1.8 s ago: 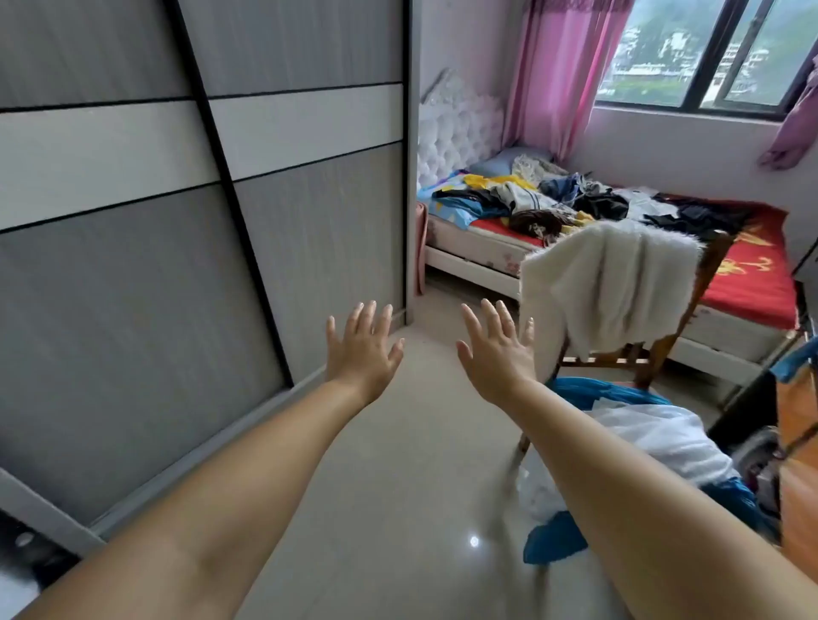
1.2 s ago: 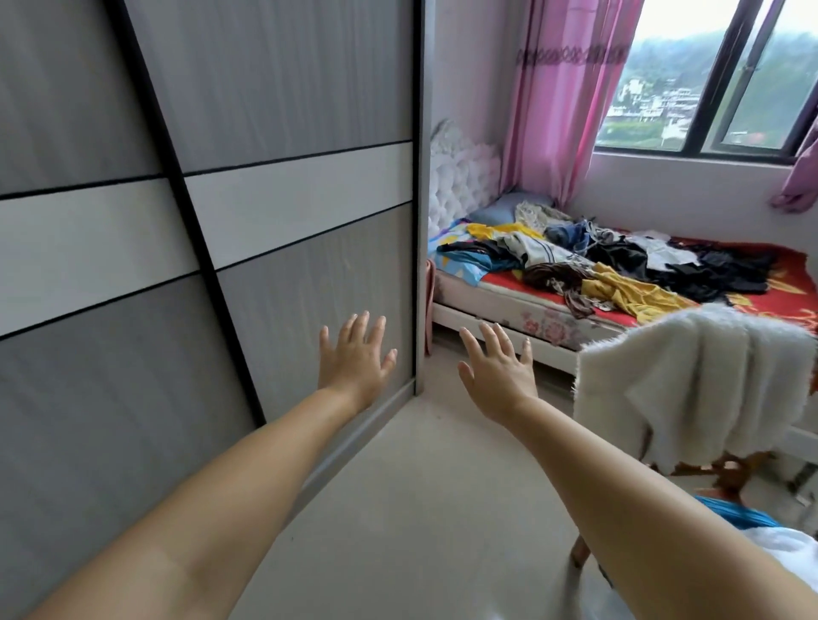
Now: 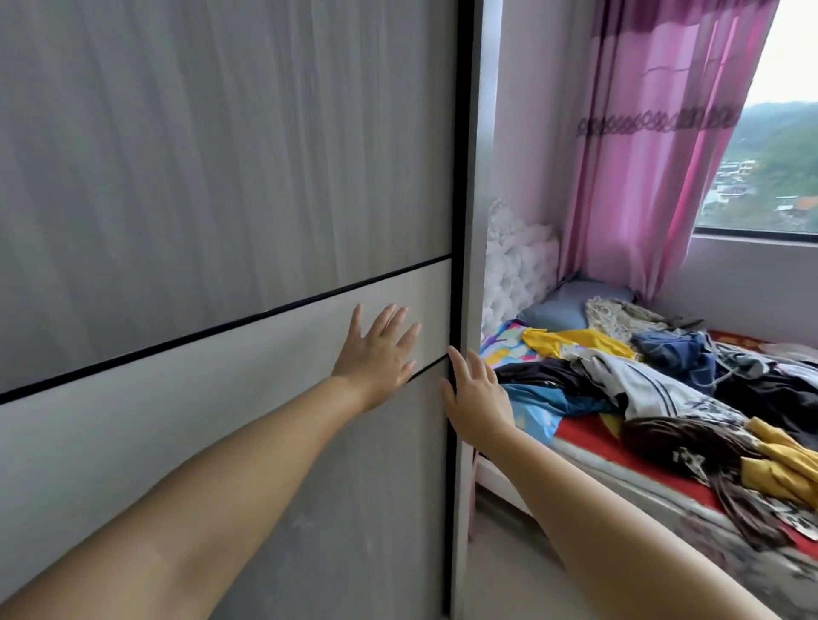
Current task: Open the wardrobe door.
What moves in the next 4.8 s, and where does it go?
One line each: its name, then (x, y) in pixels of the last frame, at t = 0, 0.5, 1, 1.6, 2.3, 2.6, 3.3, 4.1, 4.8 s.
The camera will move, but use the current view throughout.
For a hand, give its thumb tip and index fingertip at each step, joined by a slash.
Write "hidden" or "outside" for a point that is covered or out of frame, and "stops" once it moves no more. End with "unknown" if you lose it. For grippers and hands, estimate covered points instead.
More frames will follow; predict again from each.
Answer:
grey sliding wardrobe door with white band: (249, 332) (264, 320) (243, 355) (163, 384) outside outside hidden outside hidden
left hand: (413, 355)/(414, 315) (399, 335)/(414, 295) (376, 347)/(392, 308) (345, 361)/(366, 323) (226, 402)/(238, 371) (89, 493)/(81, 445) outside (13, 574)/outside (730, 539)/(706, 532)
right hand: (445, 378)/(453, 344) (391, 346)/(419, 323) (413, 339)/(436, 311) (384, 363)/(407, 337) (240, 436)/(243, 429) (100, 509)/(116, 506) outside (68, 553)/(85, 516) (811, 586)/(804, 574)

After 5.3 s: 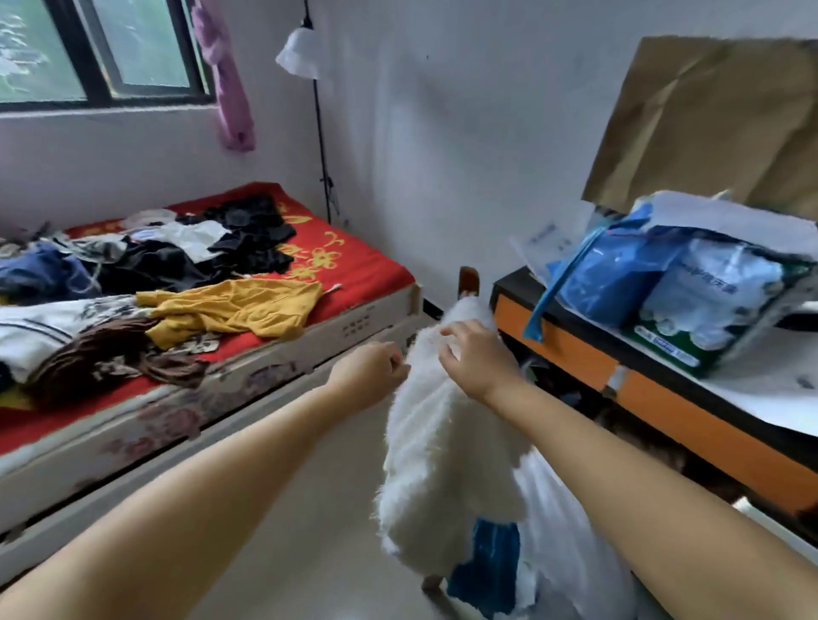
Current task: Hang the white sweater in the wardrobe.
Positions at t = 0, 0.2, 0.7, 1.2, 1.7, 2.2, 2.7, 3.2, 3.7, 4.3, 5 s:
fluffy white sweater: (445, 441) (453, 428) (464, 416) (458, 335) (282, 440) outside hidden hidden hidden hidden hidden
left hand: (405, 361)/(397, 360) (442, 377)/(430, 340) (424, 382)/(430, 377) (385, 185)/(387, 192) (127, 184)/(127, 215) outside unknown
right hand: (443, 343)/(442, 328) (481, 372)/(507, 341) (474, 366)/(485, 360) (467, 174)/(462, 190) (220, 319)/(210, 289) outside outside unknown

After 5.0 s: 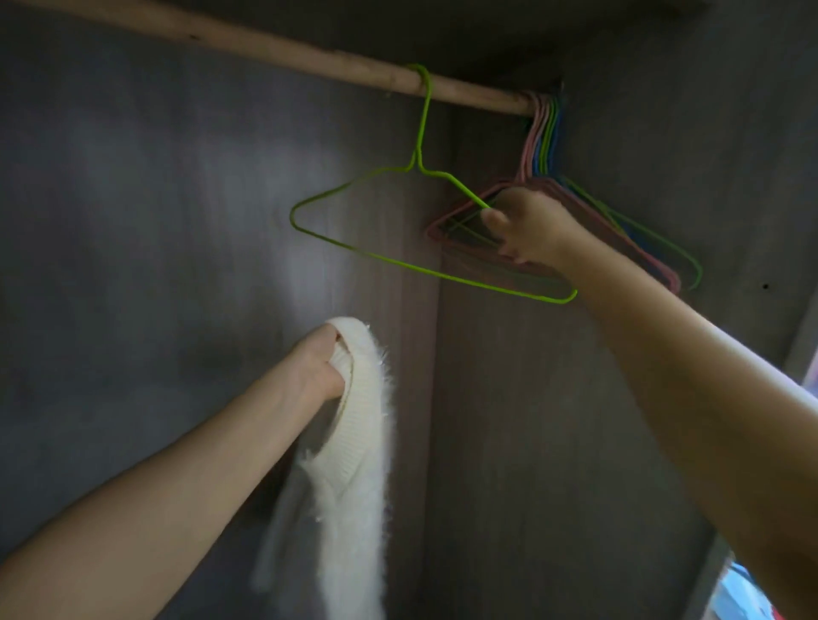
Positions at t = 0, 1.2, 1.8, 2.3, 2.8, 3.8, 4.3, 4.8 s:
fluffy white sweater: (351, 473) outside outside outside outside outside hidden outside
lime green hanger: (422, 217) (790, 569) hidden outside outside (241, 504) hidden outside
left hand: (353, 333)/(364, 333) (553, 585)/(548, 590) (630, 538)/(654, 566) (568, 486)/(583, 502) (605, 515)/(620, 530) outside/(331, 556) outside outside
right hand: (489, 215)/(494, 221) (757, 497)/(718, 502) outside outside outside (229, 500)/(271, 496) outside outside

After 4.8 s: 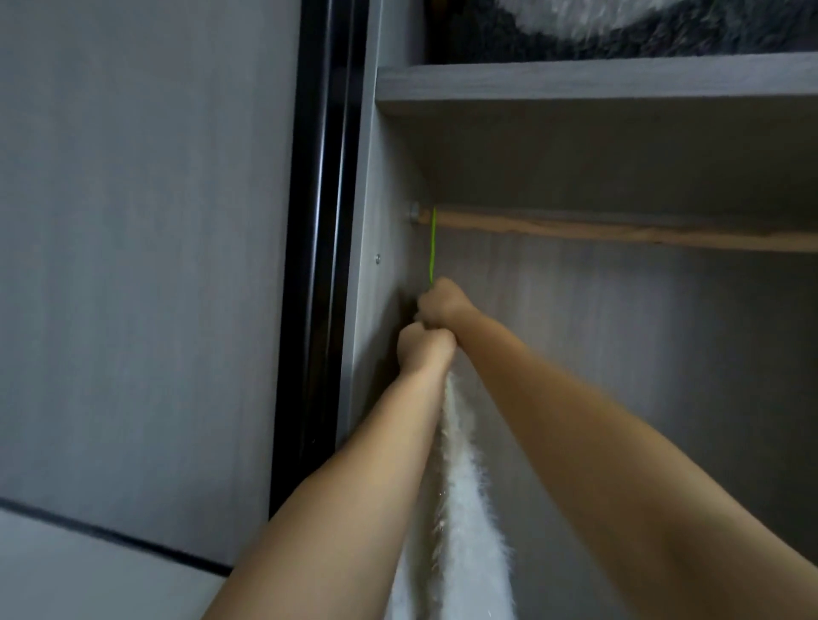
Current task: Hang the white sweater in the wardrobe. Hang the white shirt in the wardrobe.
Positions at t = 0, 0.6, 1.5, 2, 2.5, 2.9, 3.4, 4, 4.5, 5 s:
fluffy white sweater: (463, 524) outside stops
lime green hanger: (433, 262) (433, 283) hidden hidden hidden hidden hidden hidden hidden hidden
left hand: (439, 339)/(442, 336) (597, 397)/(590, 337) unknown
right hand: (422, 297)/(419, 295) (636, 391)/(634, 352) unknown

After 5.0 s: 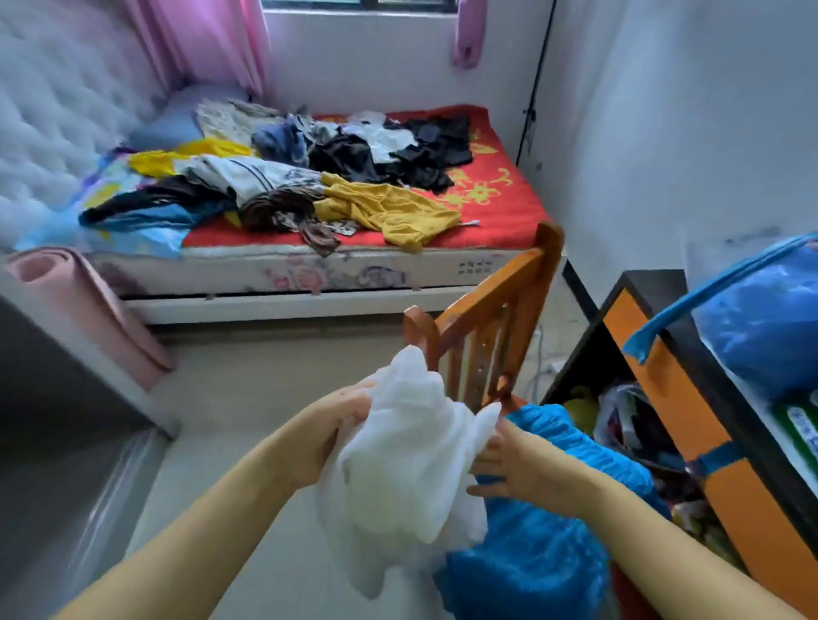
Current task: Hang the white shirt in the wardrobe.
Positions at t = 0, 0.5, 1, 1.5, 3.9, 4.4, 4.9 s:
white collared shirt: (403, 473) (51, 511) outside outside outside outside outside
left hand: (391, 417)/(407, 408) outside/(2, 515) outside outside outside outside outside
right hand: (473, 410)/(444, 437) (58, 427)/outside outside outside outside outside outside

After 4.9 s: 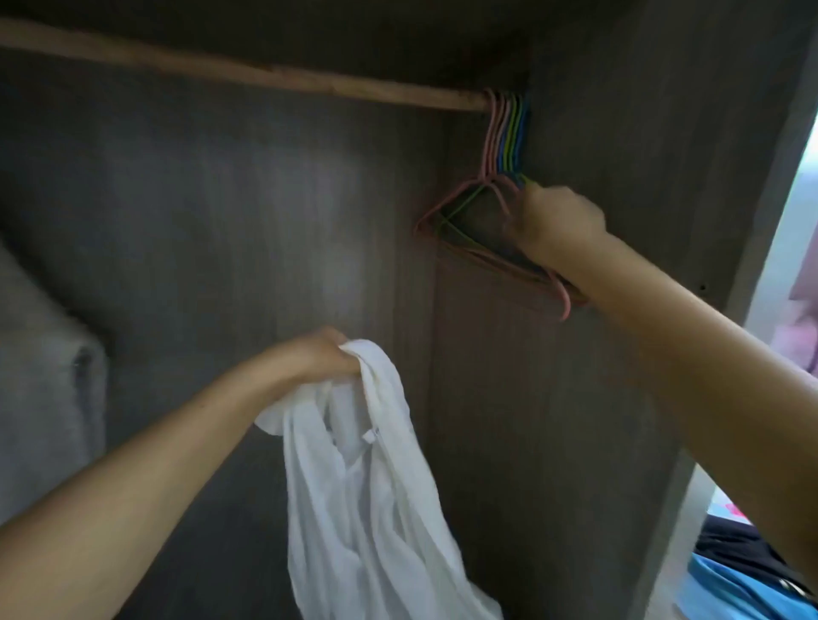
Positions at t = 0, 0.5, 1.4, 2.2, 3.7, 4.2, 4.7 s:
white collared shirt: (358, 486) (299, 495) outside (250, 614) outside outside (256, 584)
pink hanger: (492, 230) (478, 222) (363, 604) (397, 587) (360, 525) (331, 496) (262, 429)
left hand: (359, 364)/(353, 377) (304, 339)/(302, 355) (312, 495)/(293, 518) (242, 420)/(237, 441) (251, 470)/(227, 487) (241, 454)/(238, 443) (148, 416)/(124, 441)
right hand: (512, 209)/(525, 195) (500, 285)/(497, 282) (351, 516)/(324, 543) (383, 511)/(358, 542) (469, 464)/(462, 463) (456, 473)/(457, 489) (379, 441)/(376, 444)

